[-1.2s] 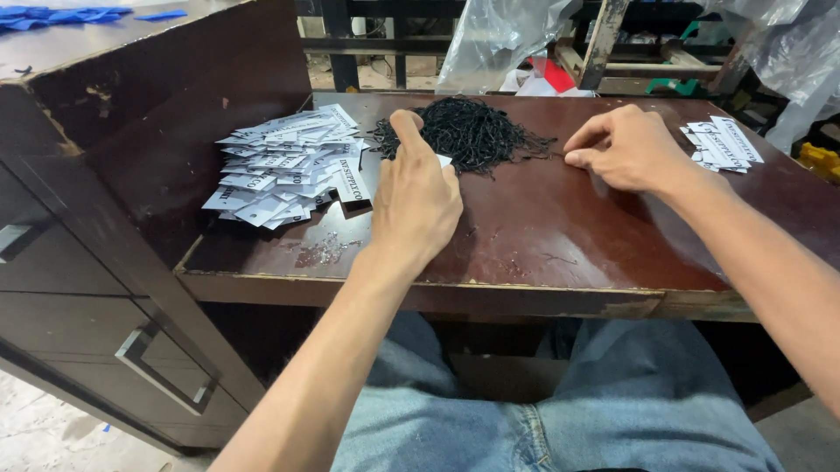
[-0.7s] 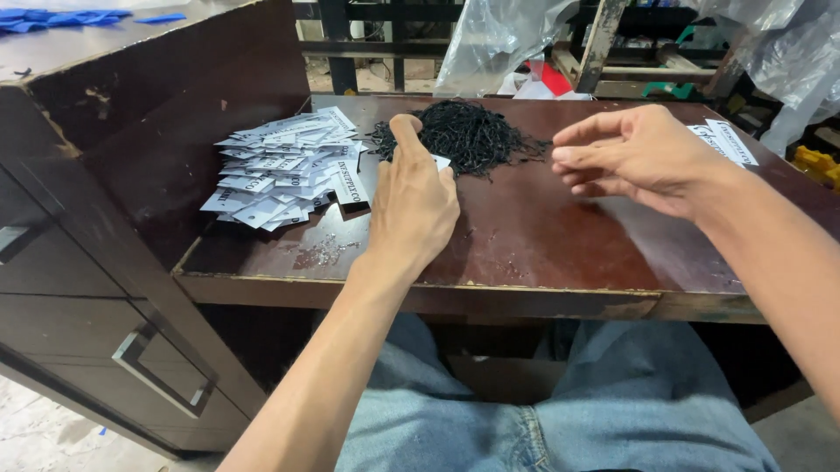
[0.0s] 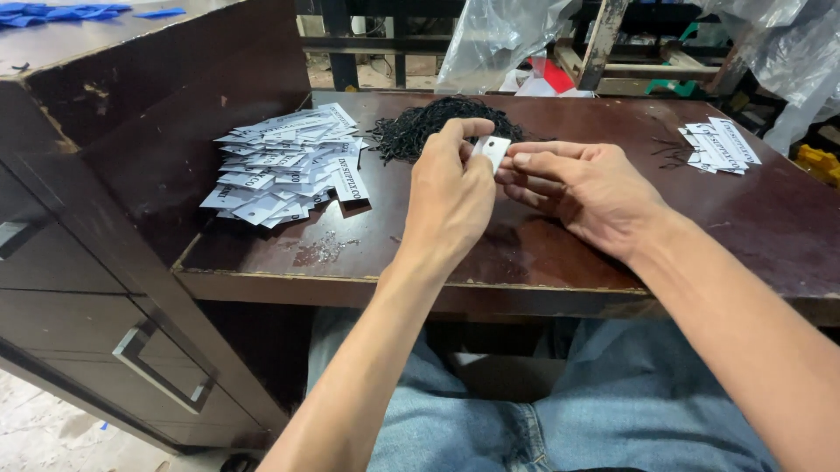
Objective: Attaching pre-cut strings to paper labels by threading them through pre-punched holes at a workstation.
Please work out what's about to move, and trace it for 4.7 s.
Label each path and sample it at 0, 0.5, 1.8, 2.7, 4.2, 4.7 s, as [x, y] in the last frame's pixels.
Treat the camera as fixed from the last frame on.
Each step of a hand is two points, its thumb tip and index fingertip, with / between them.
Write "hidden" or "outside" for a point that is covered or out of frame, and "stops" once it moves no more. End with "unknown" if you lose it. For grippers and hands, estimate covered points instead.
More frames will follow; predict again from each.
white printed paper label: [488, 155] [495, 200] [503, 196] [497, 201] [464, 183] [444, 178]
short black string: hidden hidden hidden hidden [534, 160] [558, 170]
left hand: [477, 160]/[487, 131] [501, 167]/[511, 141] [515, 158]/[515, 132] [501, 163]/[502, 141] [463, 143]/[457, 133] [434, 140]/[422, 130]
right hand: [513, 160]/[507, 151] [518, 150]/[514, 142] [528, 152]/[521, 158] [512, 136]/[521, 173] [547, 170]/[538, 167] [584, 184]/[575, 182]

